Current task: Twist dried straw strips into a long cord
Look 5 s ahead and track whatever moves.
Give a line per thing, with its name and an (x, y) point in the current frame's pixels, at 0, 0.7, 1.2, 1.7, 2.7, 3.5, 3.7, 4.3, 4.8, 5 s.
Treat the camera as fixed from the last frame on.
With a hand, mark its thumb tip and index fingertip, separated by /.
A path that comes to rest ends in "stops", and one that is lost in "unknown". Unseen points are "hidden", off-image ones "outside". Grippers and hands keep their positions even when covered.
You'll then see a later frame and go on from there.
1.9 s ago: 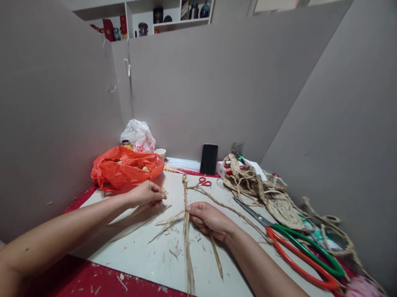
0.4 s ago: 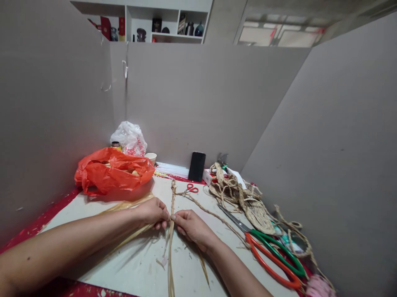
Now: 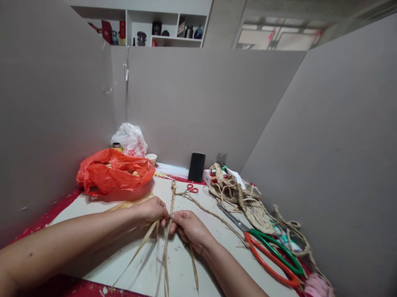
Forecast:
left hand: (168, 217)/(167, 219) (168, 217)/(169, 219) (171, 225)/(173, 221) (173, 211)/(171, 214) (178, 213)/(174, 223) (175, 217)/(169, 221) (176, 217)/(169, 222) (177, 219)/(171, 225) stops
right hand: (169, 213)/(169, 226) (172, 218)/(176, 223) (172, 220)/(178, 224) (173, 216)/(173, 213) (175, 215)/(173, 204) (177, 217)/(175, 214) (181, 218)/(183, 230) (172, 230)/(173, 241) (175, 207)/(176, 220) (169, 212)/(176, 227)

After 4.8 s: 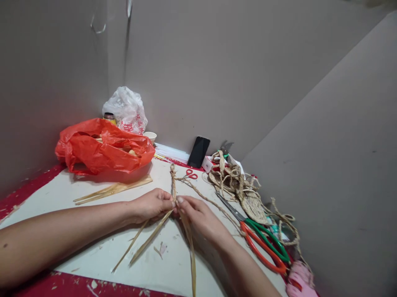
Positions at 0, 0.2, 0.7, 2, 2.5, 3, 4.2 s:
left hand: (182, 204)/(176, 213) (183, 207)/(174, 215) (170, 212)/(167, 217) (172, 208)/(169, 216) (173, 210)/(170, 220) (170, 212)/(166, 218) (175, 215)/(165, 217)
right hand: (179, 197)/(178, 210) (171, 201)/(177, 217) (171, 204)/(179, 217) (169, 208)/(172, 217) (169, 212)/(170, 222) (173, 215)/(174, 226) (166, 205)/(174, 222)

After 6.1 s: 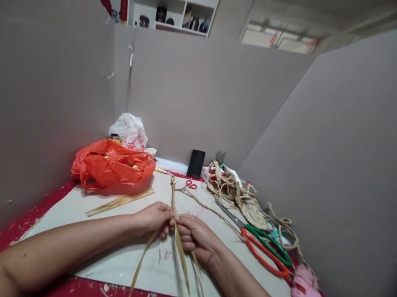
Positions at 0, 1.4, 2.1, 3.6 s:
left hand: (177, 215)/(173, 225) (176, 223)/(169, 228) (182, 220)/(174, 229) (177, 222)/(177, 231)

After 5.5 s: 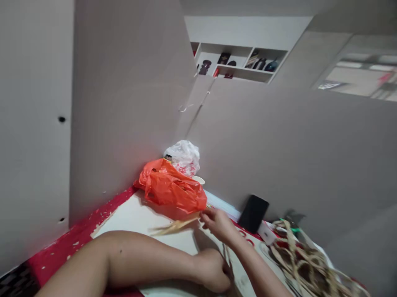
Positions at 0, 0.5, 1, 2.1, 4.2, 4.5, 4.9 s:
braided straw cord: hidden (234, 261) (241, 262) (240, 262) hidden (241, 266) (242, 266)
wide dried straw strip: (178, 224) outside outside outside (162, 223) stops
narrow dried straw strip: hidden hidden hidden hidden (282, 296) outside outside
right hand: (202, 217)/(202, 221) (272, 273)/(259, 252) outside (232, 287)/outside (238, 221)/(225, 221) outside outside

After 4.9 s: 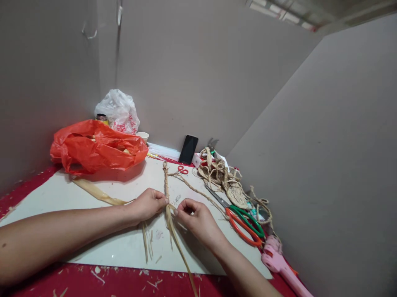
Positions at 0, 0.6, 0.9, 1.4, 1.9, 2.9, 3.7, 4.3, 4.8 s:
narrow dried straw strip: (185, 221) (200, 254) (193, 251) (197, 247) (194, 242) (154, 241) (143, 234) (124, 252) (114, 258)
left hand: (173, 200)/(166, 209) (174, 201)/(169, 212) (171, 202)/(166, 211) (172, 203)/(170, 212) (170, 204)/(169, 213) (168, 204)/(167, 205) (169, 201)/(167, 200) (168, 201)/(164, 206) (168, 218)/(172, 216)
right hand: (176, 210)/(180, 216) (176, 210)/(180, 215) (173, 209)/(176, 209) (170, 205)/(174, 215) (172, 210)/(172, 216) (176, 192)/(177, 201) (166, 200)/(169, 212) (163, 206)/(165, 212) (167, 207)/(174, 213)

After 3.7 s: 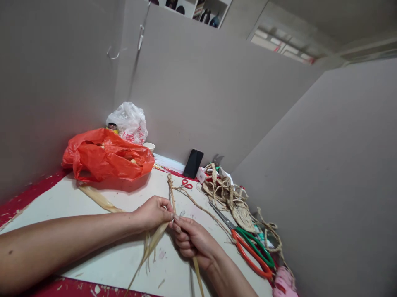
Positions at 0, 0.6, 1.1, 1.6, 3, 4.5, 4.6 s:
narrow dried straw strip: (148, 252) (127, 270) (117, 275) (126, 258) (143, 276) (139, 261) (139, 261)
left hand: (176, 218)/(173, 216) (175, 217)/(170, 222) (174, 236)/(178, 234) (180, 222)/(178, 231) (178, 225)/(173, 229) stops
right hand: (174, 216)/(176, 229) (170, 222)/(171, 228) (174, 223)/(181, 231) (178, 225)/(178, 230) (177, 230)/(176, 242) (163, 241)/(166, 258) (175, 231)/(179, 253)

